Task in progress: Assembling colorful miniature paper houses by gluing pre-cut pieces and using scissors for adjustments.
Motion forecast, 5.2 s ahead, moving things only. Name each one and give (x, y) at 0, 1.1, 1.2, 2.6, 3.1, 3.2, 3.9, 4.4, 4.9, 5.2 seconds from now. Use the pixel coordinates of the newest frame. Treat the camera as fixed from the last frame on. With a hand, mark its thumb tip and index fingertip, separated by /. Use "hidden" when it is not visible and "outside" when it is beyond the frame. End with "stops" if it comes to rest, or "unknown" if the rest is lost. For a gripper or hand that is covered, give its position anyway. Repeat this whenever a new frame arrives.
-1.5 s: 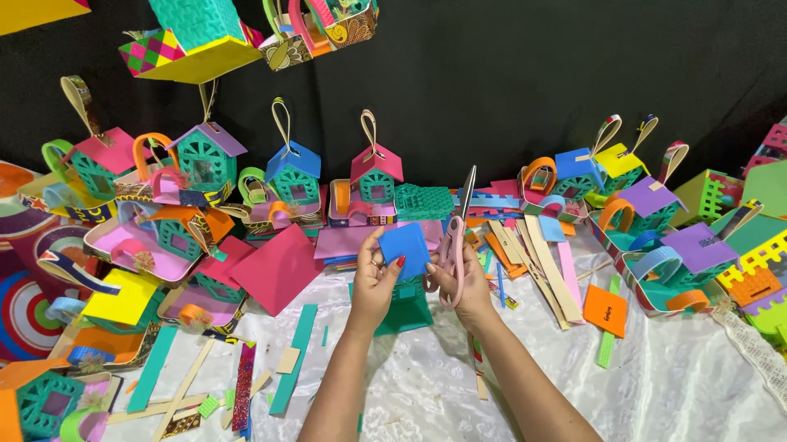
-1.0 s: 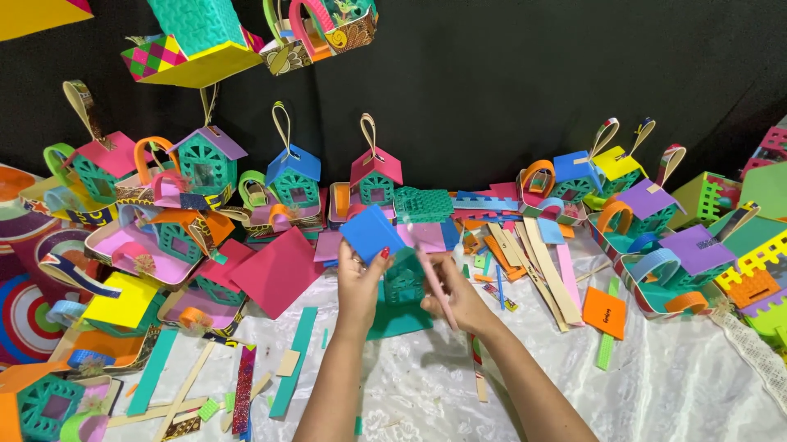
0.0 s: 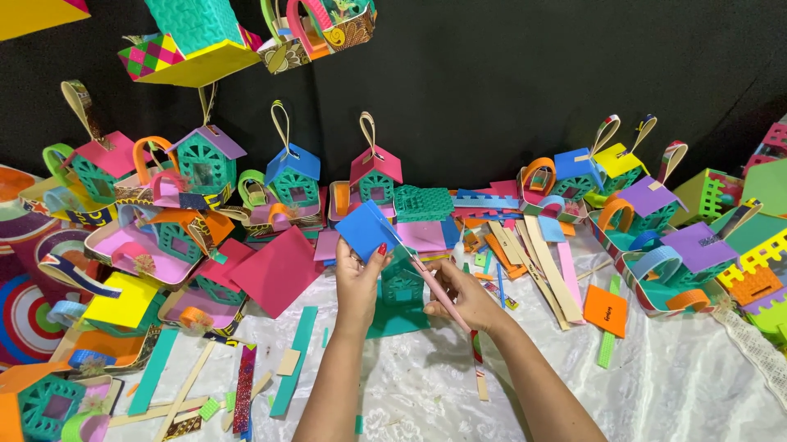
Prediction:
pink-handled scissors: (422, 270) (423, 268) (426, 269) (452, 270) (454, 278) (462, 266) (491, 258) (489, 274) (497, 276) (497, 276)
blue foam square: (365, 231) (385, 236) (387, 236) (428, 234) (432, 250) (424, 250) (356, 265) (346, 271) (362, 265) (409, 246)
blue foam square: hidden hidden hidden hidden hidden hidden (354, 266) (343, 272) (356, 266) (372, 276)
left hand: (383, 247)/(354, 223) (400, 251)/(381, 225) (401, 251)/(382, 224) (432, 256)/(409, 214) (437, 270)/(416, 225) (431, 272)/(419, 233) (357, 267)/(349, 250) (313, 257)/(341, 242) (312, 255)/(366, 231) (327, 256)/(377, 238)
right hand: (421, 311)/(424, 274) (413, 308)/(423, 276) (414, 307)/(425, 275) (431, 300)/(440, 265) (433, 287)/(446, 267) (438, 280)/(457, 256) (496, 270)/(508, 273) (490, 295)/(506, 282) (372, 296)/(379, 254) (405, 277)/(421, 241)

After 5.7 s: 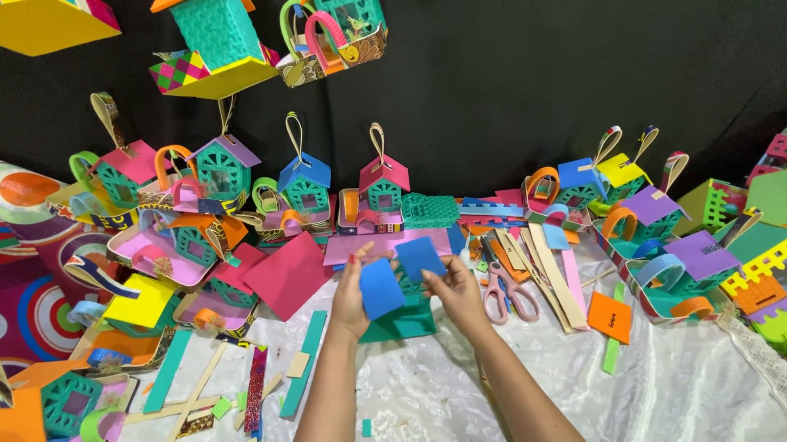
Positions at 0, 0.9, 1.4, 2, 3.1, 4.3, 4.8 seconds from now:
pink-handled scissors: (500, 280) (500, 280) (500, 280) (500, 280) (500, 280) (504, 256) (424, 272)
blue foam square: (419, 258) (408, 285) (400, 284) (408, 301) (403, 280) (379, 272) (358, 250)
blue foam square: (380, 289) (402, 347) stops
left hand: (353, 256)/(372, 245) (348, 268)/(371, 252) (386, 292)/(379, 281) (397, 306)/(402, 299) (398, 299)/(391, 283) (395, 287)/(376, 266) (382, 263)/(367, 251)
right hand: (424, 274)/(429, 264) (425, 275)/(421, 258) (421, 284)/(419, 275) (420, 280)/(415, 273) (417, 287)/(420, 279) (507, 279)/(511, 290) (423, 307)/(433, 288)

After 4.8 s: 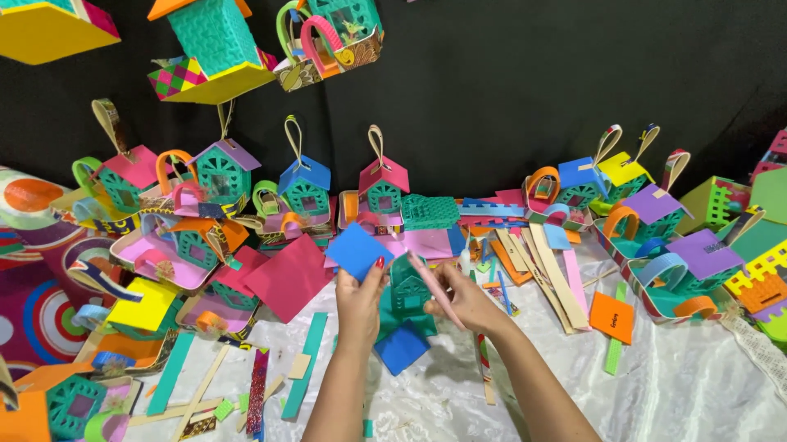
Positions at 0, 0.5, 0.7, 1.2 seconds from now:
blue foam square: (358, 252) (363, 228) stops
left hand: (381, 265)/(366, 253) (389, 240)/(372, 229) stops

